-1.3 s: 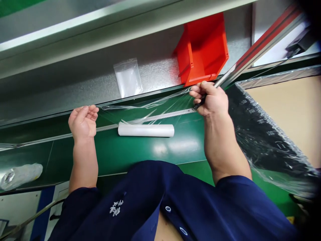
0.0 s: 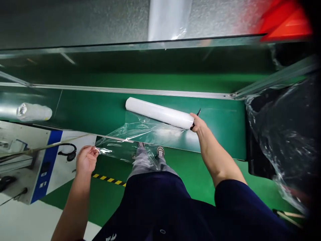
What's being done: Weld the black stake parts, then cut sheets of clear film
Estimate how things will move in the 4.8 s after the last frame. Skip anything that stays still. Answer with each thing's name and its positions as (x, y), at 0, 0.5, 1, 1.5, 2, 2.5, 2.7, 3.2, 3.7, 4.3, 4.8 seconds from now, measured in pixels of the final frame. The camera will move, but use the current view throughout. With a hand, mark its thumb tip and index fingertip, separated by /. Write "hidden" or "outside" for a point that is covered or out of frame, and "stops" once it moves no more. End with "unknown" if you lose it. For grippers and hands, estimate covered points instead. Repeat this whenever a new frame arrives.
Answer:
white roll of clear film: (160, 113) (159, 96) (158, 88) (159, 87) (157, 86) (156, 84) (156, 84) (155, 84) (147, 85) stops
black utility knife: (196, 118) (193, 98) (192, 85) (191, 83) (190, 83) (190, 81) (188, 82) (187, 83) (170, 92) (132, 98) (130, 99)
clear film sheet: (135, 137) (142, 123) (152, 119) (155, 119) (153, 118) (148, 121) stops
left hand: (93, 147)/(89, 149) (106, 140)/(105, 142) (116, 139)/(116, 140) (123, 142)/(121, 143) (141, 131)/(133, 127) (142, 132)/(133, 128) (141, 132)/(132, 128) (140, 133)/(130, 129) (140, 112)/(131, 108) (138, 108)/(130, 105) (137, 109)/(129, 106)
right hand: (188, 112)/(190, 117) (186, 93)/(188, 95) (186, 85)/(186, 84) (186, 82)/(184, 82) (185, 81)/(184, 82) (183, 78)/(186, 82) (183, 79)/(184, 82) (183, 79)/(185, 82) (166, 95)/(169, 96) (134, 99)/(134, 100) (130, 99)/(132, 101)

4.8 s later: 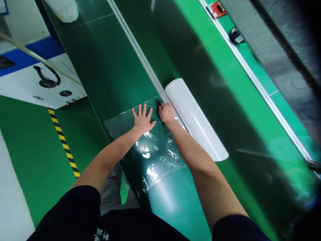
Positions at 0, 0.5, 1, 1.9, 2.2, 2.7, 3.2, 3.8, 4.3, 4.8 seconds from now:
black utility knife: (160, 104) (159, 105) (156, 105) (155, 103) (156, 103) (158, 110) (164, 121) (174, 136) (186, 153) (196, 170)
left hand: (155, 121)/(151, 108) (156, 114)/(154, 104) (153, 110)/(153, 104) (149, 104)/(154, 96) (149, 104)/(154, 95) (147, 104)/(153, 94) (146, 103)/(152, 91) (144, 102)/(149, 89) (145, 102)/(149, 88) (144, 101)/(147, 87)
right hand: (160, 106)/(160, 107) (159, 106)/(159, 107) (157, 107)/(157, 108) (157, 106)/(156, 107) (157, 106)/(157, 107) (161, 112)/(160, 114) (166, 123)/(166, 124) (176, 139)/(174, 140) (187, 158)/(185, 157) (195, 175)/(192, 171)

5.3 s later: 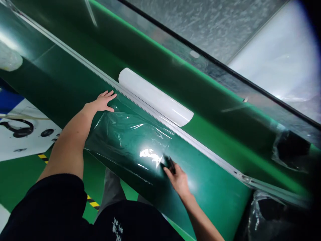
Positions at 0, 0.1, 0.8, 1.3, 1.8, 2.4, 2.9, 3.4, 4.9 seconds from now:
white roll of clear film: (155, 97) (155, 97) (155, 97) (155, 97) (155, 97) (164, 76) (161, 79) (141, 100) (131, 115)
black utility knife: (171, 165) (154, 171) (150, 178) (158, 146) (200, 178) (211, 112) (192, 104) (172, 132) (163, 148)
clear film sheet: (131, 143) (131, 143) (123, 142) (128, 144) (165, 171) (196, 186) stops
left hand: (114, 110)/(115, 93) (114, 110)/(115, 93) (103, 117)/(105, 109) (104, 132)/(107, 122) (131, 158)/(138, 149) (161, 86)/(164, 72) (154, 78)/(156, 81) (130, 104)/(132, 107) (122, 128)/(124, 131)
right hand: (166, 168)/(168, 163) (149, 173)/(155, 165) (146, 175)/(151, 172) (158, 148)/(160, 143) (199, 179)/(200, 174) (206, 108)/(203, 108) (182, 99)/(185, 105) (160, 129)/(164, 129) (156, 142)/(159, 142)

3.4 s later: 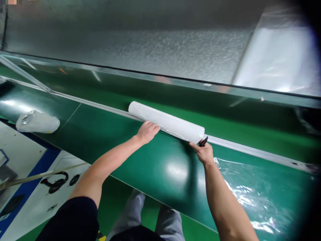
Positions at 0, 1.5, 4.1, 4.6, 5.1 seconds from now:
white roll of clear film: (167, 123) (159, 137) (159, 137) (159, 137) (157, 147)
black utility knife: (203, 142) (203, 162) (230, 172) (224, 205) (212, 170)
left hand: (156, 128)/(157, 130) (156, 152)/(157, 155) (117, 137)/(115, 138) (108, 155)/(108, 155) (120, 141)/(119, 138)
right hand: (190, 143)/(192, 141) (192, 157)/(196, 156) (210, 168)/(219, 168) (213, 202)/(214, 193) (198, 168)/(206, 168)

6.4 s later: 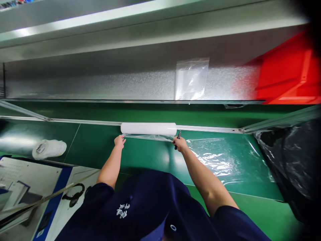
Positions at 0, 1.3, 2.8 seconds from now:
black utility knife: (178, 140) hidden (188, 160)
left hand: (123, 136)/(122, 136) (122, 157)/(122, 157) (115, 145)/(115, 143)

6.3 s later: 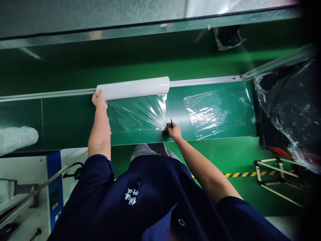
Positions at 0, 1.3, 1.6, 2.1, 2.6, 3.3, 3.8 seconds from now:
black utility knife: (171, 125) (168, 128) (168, 128) (169, 130) (169, 129) (169, 128) (159, 127)
left hand: (100, 89)/(99, 91) (122, 133)/(114, 125) (154, 130)/(156, 122) (153, 133)/(153, 123) (153, 133)/(154, 124) (152, 133)/(155, 127) (152, 135)/(156, 130)
right hand: (169, 128)/(168, 126) (169, 130)/(167, 129) (169, 130)/(167, 129) (171, 131)/(170, 132) (168, 132)/(167, 133) (168, 130)/(168, 131) (160, 128)/(158, 127)

